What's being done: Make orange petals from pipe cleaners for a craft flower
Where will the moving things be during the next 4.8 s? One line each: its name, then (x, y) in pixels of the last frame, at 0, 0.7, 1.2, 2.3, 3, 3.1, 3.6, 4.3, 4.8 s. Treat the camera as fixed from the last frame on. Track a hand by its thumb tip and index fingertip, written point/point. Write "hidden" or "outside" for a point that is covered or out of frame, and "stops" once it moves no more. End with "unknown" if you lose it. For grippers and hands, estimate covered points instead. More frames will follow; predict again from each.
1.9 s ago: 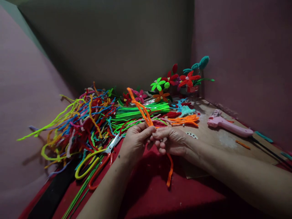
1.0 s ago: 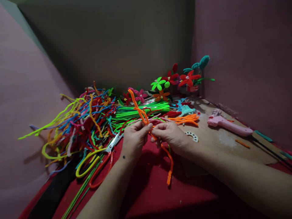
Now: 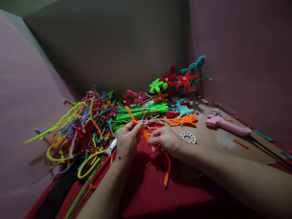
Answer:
orange pipe cleaner petal: (143, 130) (145, 126) (143, 127) (154, 121) (154, 121) (155, 121) (155, 121) (151, 122) (147, 124)
left hand: (143, 123)/(141, 128) (148, 127)/(146, 132) (145, 124)/(142, 128) (155, 129)/(155, 131) (157, 133)/(155, 138) (158, 135)/(156, 139) (161, 138)/(157, 145) (149, 127)/(149, 126) (150, 129)/(148, 129)
right hand: (148, 144)/(153, 146) (149, 137)/(153, 140) (148, 140)/(150, 142) (152, 126)/(153, 125) (153, 127)/(151, 125) (153, 127)/(153, 124) (152, 126)/(154, 128) (150, 128)/(153, 132) (148, 132)/(154, 136)

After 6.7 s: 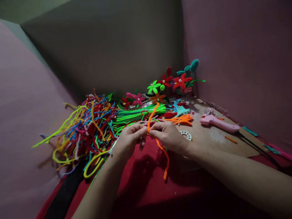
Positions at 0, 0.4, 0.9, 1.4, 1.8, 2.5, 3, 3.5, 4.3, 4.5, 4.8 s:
orange pipe cleaner petal: (149, 129) (148, 130) (150, 134) (146, 134) (148, 132) (147, 130) (148, 134) (149, 135) (148, 133) (149, 132) (147, 134)
left hand: (148, 130)/(147, 134) (143, 134)/(142, 129) (151, 140)/(148, 143) (146, 136)/(144, 139) (145, 136)/(148, 139) (151, 130)/(145, 136) (151, 136)/(146, 143) (151, 134)/(147, 139) (144, 129)/(145, 131) (147, 127)/(147, 129) (145, 127)/(146, 132)
right hand: (149, 132)/(151, 138) (149, 135)/(151, 138) (151, 145)/(155, 148) (148, 138)/(150, 143) (151, 136)/(155, 142) (152, 132)/(151, 137) (150, 133)/(149, 137) (150, 137)/(156, 140) (149, 139)/(150, 141) (150, 139)/(153, 141) (149, 140)/(150, 143)

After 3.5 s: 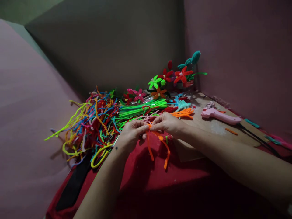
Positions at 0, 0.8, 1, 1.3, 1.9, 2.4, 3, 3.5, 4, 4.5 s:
orange pipe cleaner petal: (150, 127) (148, 126) (149, 125) (148, 127) (149, 128) (149, 126) (148, 127) (149, 128) (149, 127) (154, 117)
left hand: (151, 126)/(147, 131) (145, 122)/(146, 124) (147, 120)/(147, 122) (146, 120)/(147, 125) (147, 122)/(146, 128) (147, 121)/(147, 126) (148, 123)/(147, 125) (148, 122)/(145, 128) (148, 122)/(149, 123) (149, 130)/(155, 126)
right hand: (150, 129)/(156, 132) (150, 132)/(151, 133) (151, 132)/(153, 133) (150, 133)/(151, 135) (151, 132)/(151, 134) (154, 130)/(156, 135) (148, 132)/(150, 137) (150, 135)/(152, 139) (150, 128)/(154, 131) (157, 119)/(158, 118)

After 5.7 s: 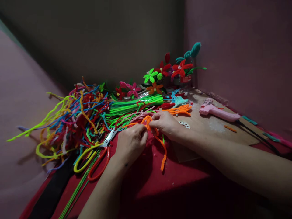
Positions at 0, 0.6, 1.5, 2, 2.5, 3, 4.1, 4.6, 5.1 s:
left hand: (145, 132)/(146, 135) (145, 131)/(145, 132) (149, 127)/(146, 132) (148, 128)/(147, 129) (151, 133)/(149, 119) (148, 139)/(148, 124) (143, 124)/(141, 128) (148, 126)/(143, 127) (144, 127)/(143, 128)
right hand: (152, 127)/(152, 128) (149, 129)/(151, 130) (150, 126)/(146, 124) (146, 126)/(142, 124) (147, 124)/(144, 122) (148, 124)/(149, 122) (145, 130)/(145, 129) (145, 120)/(150, 118) (144, 120)/(150, 120)

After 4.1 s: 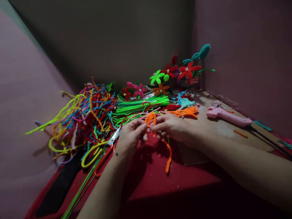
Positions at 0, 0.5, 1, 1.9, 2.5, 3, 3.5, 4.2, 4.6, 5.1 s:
left hand: (150, 124)/(147, 127) (154, 126)/(149, 127) (149, 127)/(149, 128) (154, 127)/(151, 128) (154, 128)/(151, 127) (154, 128)/(152, 126) (156, 128)/(154, 124) (151, 125)/(150, 125) (154, 124)/(153, 123) (152, 124)/(151, 129)
right hand: (151, 129)/(151, 129) (151, 120)/(156, 119) (151, 120)/(156, 120) (152, 122)/(158, 121) (154, 123)/(158, 124) (155, 125)/(157, 126) (153, 125)/(156, 124) (152, 125)/(153, 127) (153, 119)/(154, 121) (152, 119)/(151, 122)

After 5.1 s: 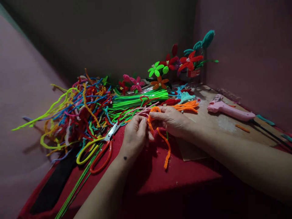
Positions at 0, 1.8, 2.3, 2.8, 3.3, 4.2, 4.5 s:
orange pipe cleaner petal: (153, 114) (152, 120) (150, 121) (145, 114) (150, 114) stops
left hand: (150, 119)/(148, 124) (153, 125)/(151, 130) (153, 124)/(151, 130) (152, 121)/(150, 119) (151, 121)/(153, 121) (147, 122)/(152, 120) (147, 123)/(152, 119)
right hand: (150, 114)/(149, 117) (152, 116)/(156, 114) (150, 115)/(154, 120) (148, 117)/(150, 118) (152, 118)/(153, 120) (149, 117)/(151, 121) (149, 118)/(150, 119)

